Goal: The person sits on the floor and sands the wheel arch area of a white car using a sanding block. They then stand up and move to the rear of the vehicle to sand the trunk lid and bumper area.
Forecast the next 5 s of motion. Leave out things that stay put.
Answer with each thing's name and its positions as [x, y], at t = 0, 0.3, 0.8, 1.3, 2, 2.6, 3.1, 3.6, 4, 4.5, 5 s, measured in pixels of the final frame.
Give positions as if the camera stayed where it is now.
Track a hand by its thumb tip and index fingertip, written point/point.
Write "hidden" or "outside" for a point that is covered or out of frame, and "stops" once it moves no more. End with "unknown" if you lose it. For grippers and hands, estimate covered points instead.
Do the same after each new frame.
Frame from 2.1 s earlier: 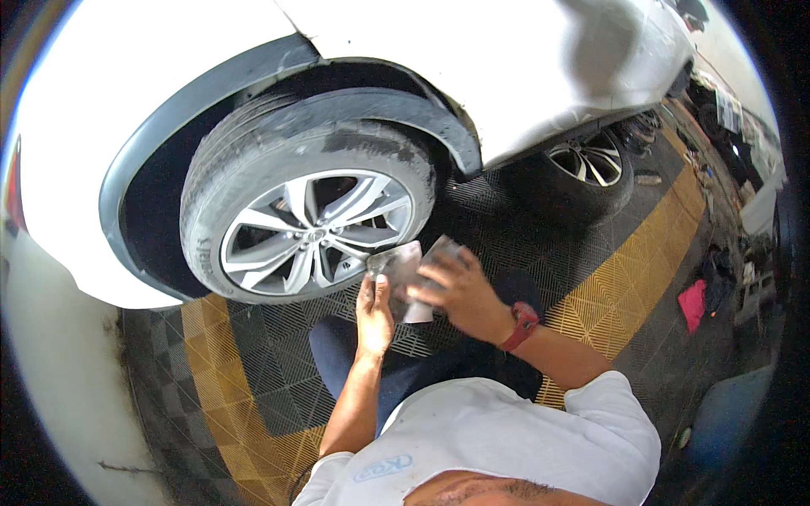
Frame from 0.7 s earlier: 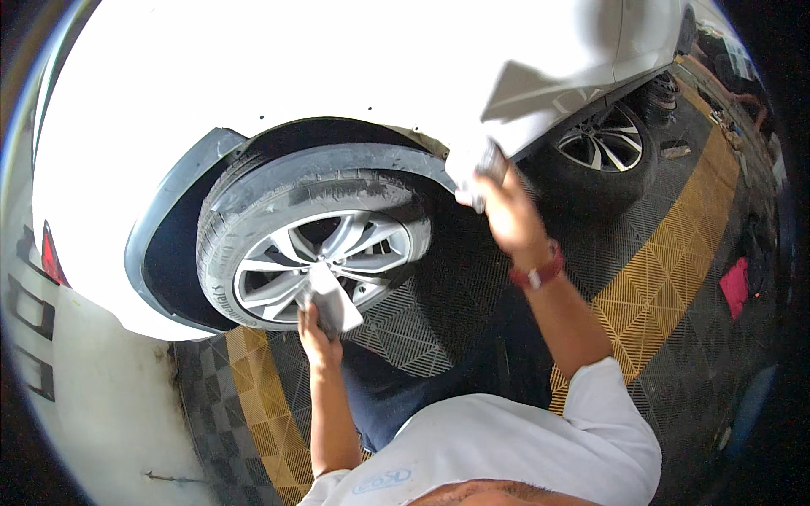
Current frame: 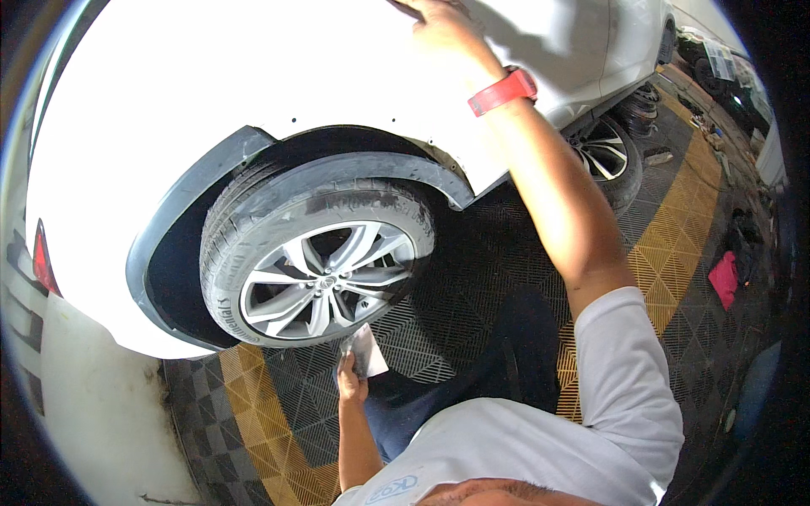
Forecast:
metal putty spreader: [404, 8] [415, 0] [390, 13] [419, 9] [456, 6] [433, 20] [398, 28] [405, 45] [411, 58] [430, 22] [480, 29]
right hand: [420, 22]/outside [437, 6]/outside [404, 29]/outside outside [461, 6]/outside [433, 39]/[423, 1] [414, 45]/[395, 14] [472, 14]/outside [428, 76]/[418, 38] [436, 25]/outside [480, 31]/[462, 1]

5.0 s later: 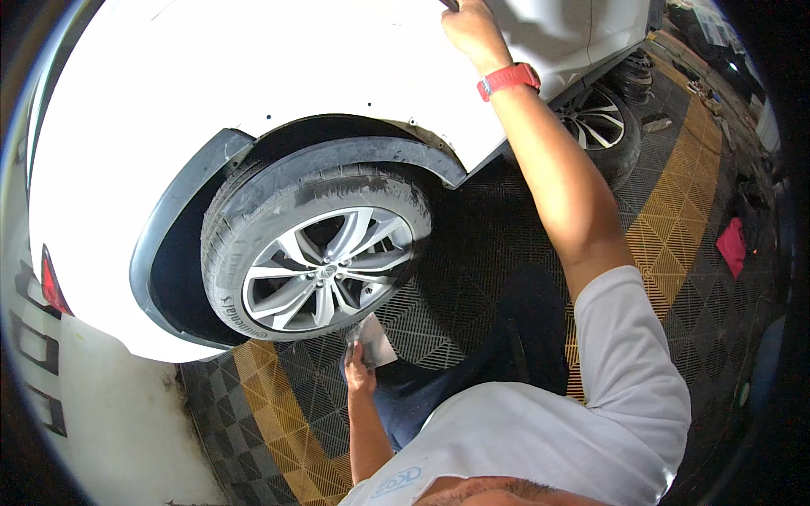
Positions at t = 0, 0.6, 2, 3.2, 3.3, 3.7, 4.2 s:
metal putty spreader: [372, 342] [370, 342] [370, 344] [376, 339] [375, 339] [371, 341] [398, 265]
metal putty spreader: [451, 5] [391, 42] [423, 17] [467, 23] [485, 17] [417, 38] [435, 292]
left hand: [357, 343]/[358, 336] [355, 341]/[359, 336] [354, 344]/[356, 339] [360, 340]/[358, 335] [361, 338]/[360, 336] [355, 340]/[357, 336] [385, 274]/[383, 264]
right hand: [451, 7]/outside [403, 62]/[394, 22] [432, 25]/outside [464, 34]/[457, 4] [486, 21]/outside [435, 61]/[423, 32] [458, 306]/[431, 283]

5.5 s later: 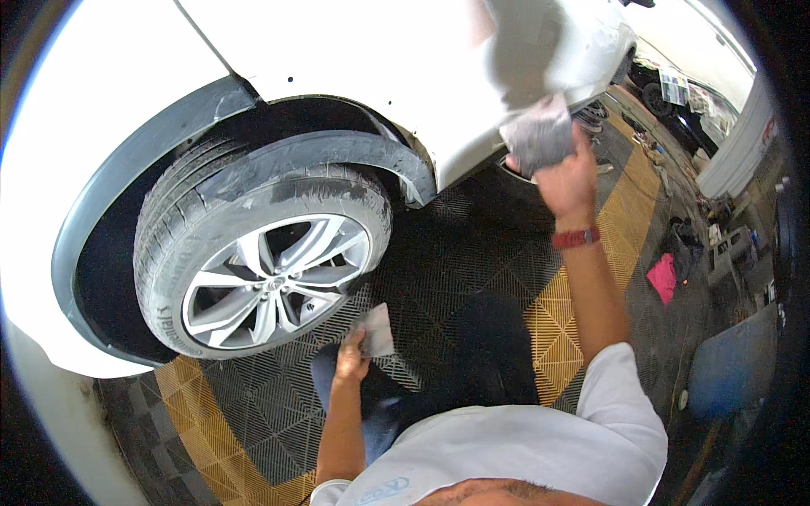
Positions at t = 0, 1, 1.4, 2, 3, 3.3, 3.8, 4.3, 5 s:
metal putty spreader: [373, 331] [412, 318] [412, 340] [393, 335] [391, 331] [389, 331] [393, 329] [391, 332] [413, 202]
metal putty spreader: [539, 134] outside outside outside outside [449, 1] [461, 12] [466, 29] [495, 199]
left hand: [364, 326]/[368, 317] [401, 324]/[396, 315] [401, 347]/[394, 341] [381, 341]/[378, 332] [378, 336]/[376, 329] [378, 337]/[374, 328] [381, 335]/[378, 327] [378, 338]/[375, 330] [406, 218]/[382, 209]
right hand: [582, 128]/[551, 114] [464, 8]/outside [449, 2]/outside [447, 14]/outside [437, 1]/outside [450, 20]/outside [458, 41]/[439, 17] [460, 61]/[447, 45] [512, 213]/[487, 188]

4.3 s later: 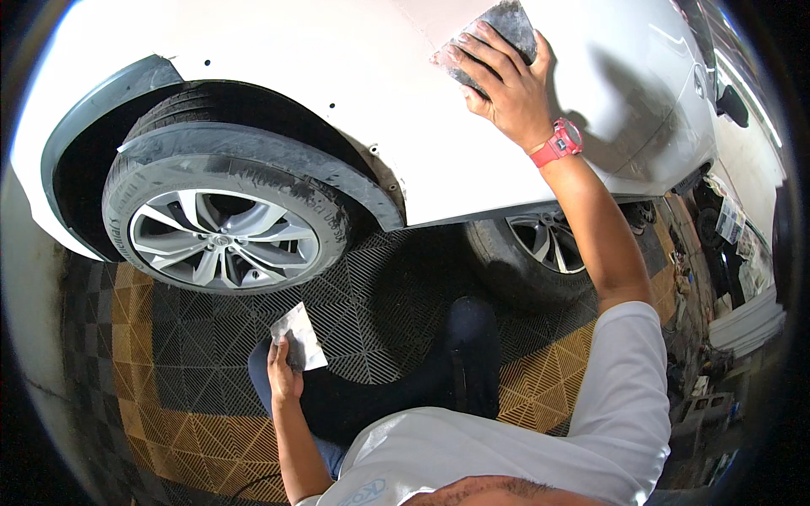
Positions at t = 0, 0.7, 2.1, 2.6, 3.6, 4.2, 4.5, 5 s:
metal putty spreader: [299, 338] [329, 227] [317, 323] stops
metal putty spreader: [486, 44] [403, 270] outside outside [428, 7] [456, 20] [463, 26] [483, 42]
left hand: [281, 337]/[287, 328] [305, 242]/[297, 221] [300, 324]/[299, 318] [300, 324]/[300, 319] [301, 323]/[302, 319] [301, 323]/[297, 321] stops
right hand: [468, 84]/[450, 56] [421, 295]/[398, 252] outside outside [420, 11]/outside [449, 41]/[425, 0] [456, 53]/[435, 14] [465, 76]/[453, 40]

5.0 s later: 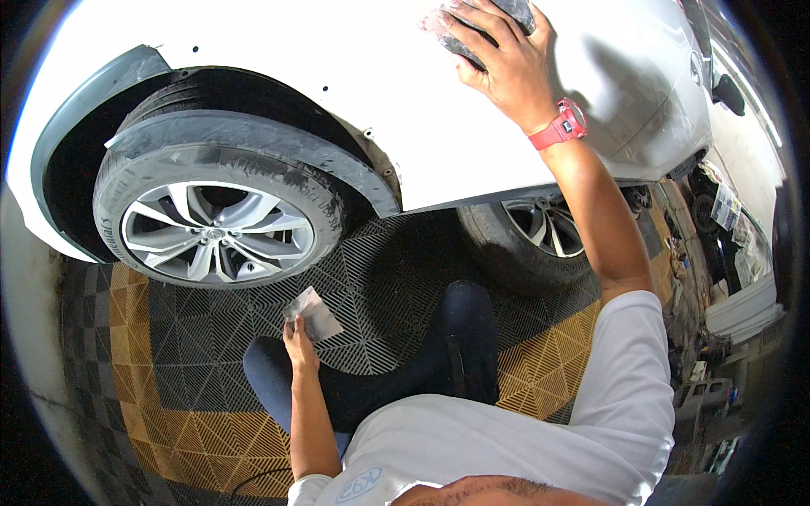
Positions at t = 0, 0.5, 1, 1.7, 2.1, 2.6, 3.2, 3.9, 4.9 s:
metal putty spreader: [313, 315] [312, 316] [314, 316] [339, 231] [318, 290] [322, 312] stops
metal putty spreader: [478, 23] [486, 42] [493, 65] [409, 267] [645, 58] [594, 38] [528, 24] [572, 42] [466, 231]
left hand: [296, 314]/[293, 315] [297, 315]/[292, 313] [299, 314]/[291, 314] [311, 243]/[307, 225] [299, 292]/[302, 280] [308, 315]/[312, 307] stops
right hand: [461, 57]/[448, 21] [464, 80]/[451, 46] [467, 100]/[458, 69] [424, 297]/[403, 257] [704, 79]/[659, 29] outside [509, 46]/[505, 2] [559, 46]/[583, 34] [452, 241]/[466, 210]

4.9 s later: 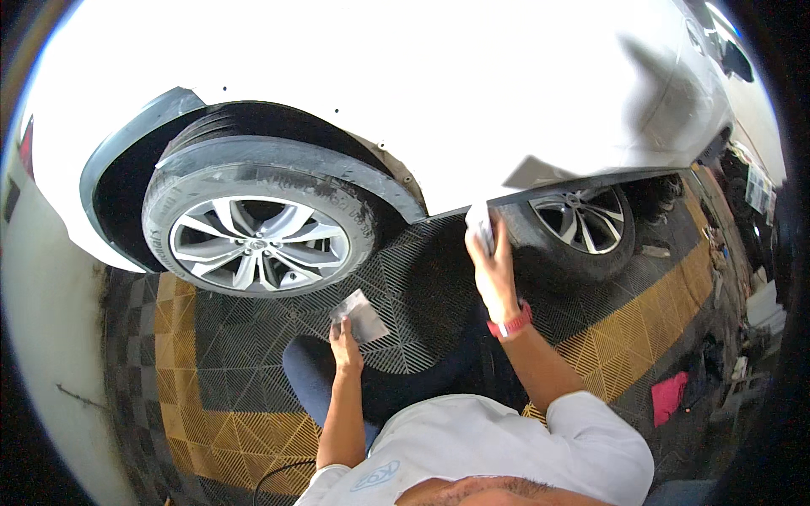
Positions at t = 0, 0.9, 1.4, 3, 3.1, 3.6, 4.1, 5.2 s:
metal putty spreader: [359, 318] [356, 303] [344, 310] [337, 306] [339, 306] [338, 306] [335, 308] [356, 306]
metal putty spreader: [481, 228] [432, 277] [475, 24] hidden hidden hidden hidden [401, 306]
left hand: [343, 318]/[345, 312] [340, 302]/[343, 291] [331, 311]/[335, 302] [322, 310]/[326, 303] [324, 310]/[327, 302] [323, 309]/[327, 301] [321, 310]/[324, 302] [343, 309]/[346, 302]
right hand: [468, 237]/[480, 208] [446, 289]/[427, 264] [462, 48]/outside unknown

